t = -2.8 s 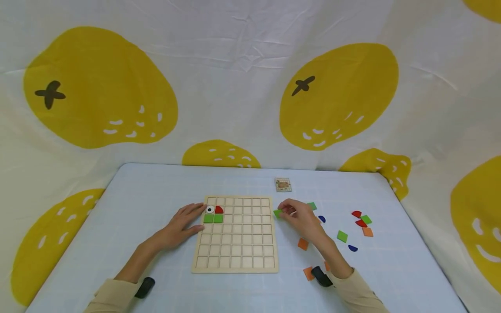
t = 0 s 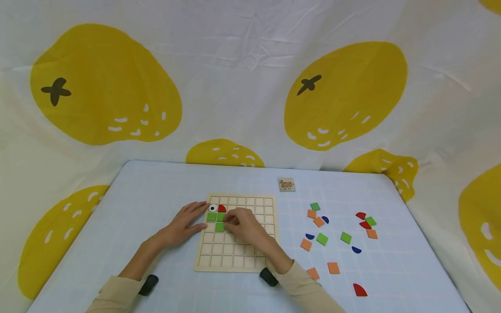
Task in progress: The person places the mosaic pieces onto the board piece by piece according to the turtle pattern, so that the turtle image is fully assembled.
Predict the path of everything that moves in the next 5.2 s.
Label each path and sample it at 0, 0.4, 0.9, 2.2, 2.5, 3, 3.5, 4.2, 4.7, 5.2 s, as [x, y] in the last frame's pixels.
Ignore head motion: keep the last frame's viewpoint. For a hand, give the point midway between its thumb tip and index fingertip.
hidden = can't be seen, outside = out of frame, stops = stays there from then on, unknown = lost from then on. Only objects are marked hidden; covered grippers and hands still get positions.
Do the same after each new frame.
red quarter-circle tile: [359, 290] [359, 290] [359, 290] [359, 290] [359, 290] [359, 290] [360, 287] [362, 289] [349, 280] [331, 262]
right hand: [221, 226] [234, 225] [257, 222] [323, 236] [333, 248] [344, 272] [351, 288] [356, 295] [344, 285] [327, 269]

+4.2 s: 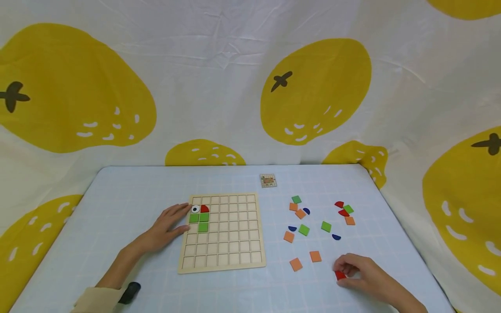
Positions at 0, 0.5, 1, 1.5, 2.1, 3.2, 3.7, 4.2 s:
red quarter-circle tile: [341, 275] [328, 268] [311, 252] [292, 239] [272, 228] [229, 225] [212, 228] [204, 235]
right hand: [336, 281] [324, 273] [308, 259] [289, 244] [269, 234] [223, 229] [207, 231] [198, 235]

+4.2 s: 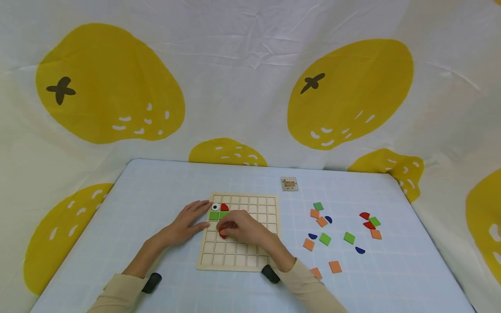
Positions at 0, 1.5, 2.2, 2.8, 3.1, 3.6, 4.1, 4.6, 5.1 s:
orange square tile: [308, 244] [308, 244] [308, 244] [308, 244] [308, 244] [308, 244] [309, 245] [306, 241] [292, 228]
right hand: [217, 233] [222, 235] [249, 228] [281, 221] [296, 225] [306, 239] [305, 247] [300, 243] [289, 231]

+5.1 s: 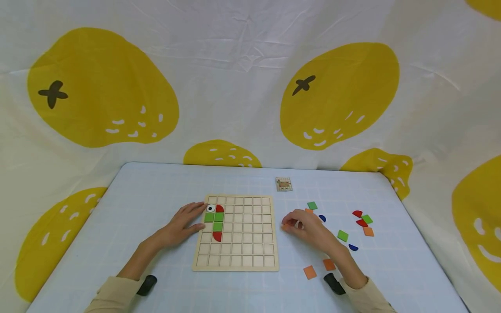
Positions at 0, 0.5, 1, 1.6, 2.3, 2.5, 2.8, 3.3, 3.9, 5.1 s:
orange square tile: [287, 227] [270, 219] [249, 218] [233, 222] [227, 226] stops
right hand: [283, 230] [268, 221] [246, 219] [231, 222] [225, 227] [226, 226] [232, 226] [247, 229] [273, 237] [304, 275]

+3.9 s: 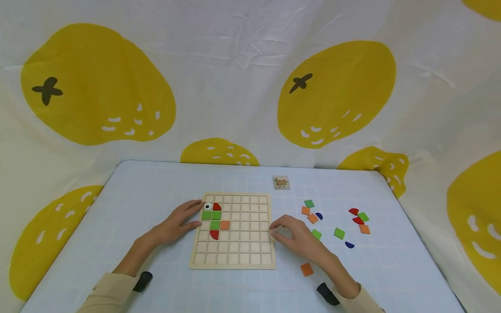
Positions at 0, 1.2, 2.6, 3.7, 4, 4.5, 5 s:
orange square tile: [307, 270] [306, 269] [288, 248] [253, 227] [243, 227] [230, 229] [224, 234]
right hand: [270, 235] [301, 272] [283, 253] [251, 229] [240, 229] [227, 231] [223, 234]

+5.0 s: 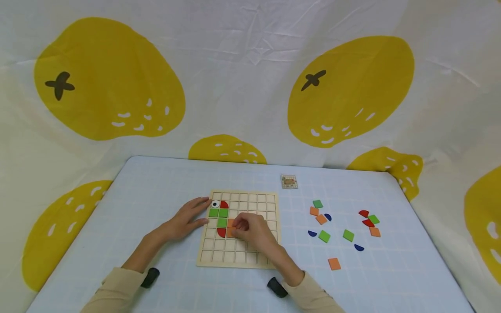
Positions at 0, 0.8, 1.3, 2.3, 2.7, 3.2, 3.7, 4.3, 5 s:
orange square tile: [334, 263] [334, 263] [334, 263] [334, 263] [334, 263] [335, 263] [330, 259] [309, 244] [290, 231]
right hand: [230, 233] [245, 232] [262, 236] [305, 246] [320, 258] [329, 267] [324, 263] [306, 249] [288, 234]

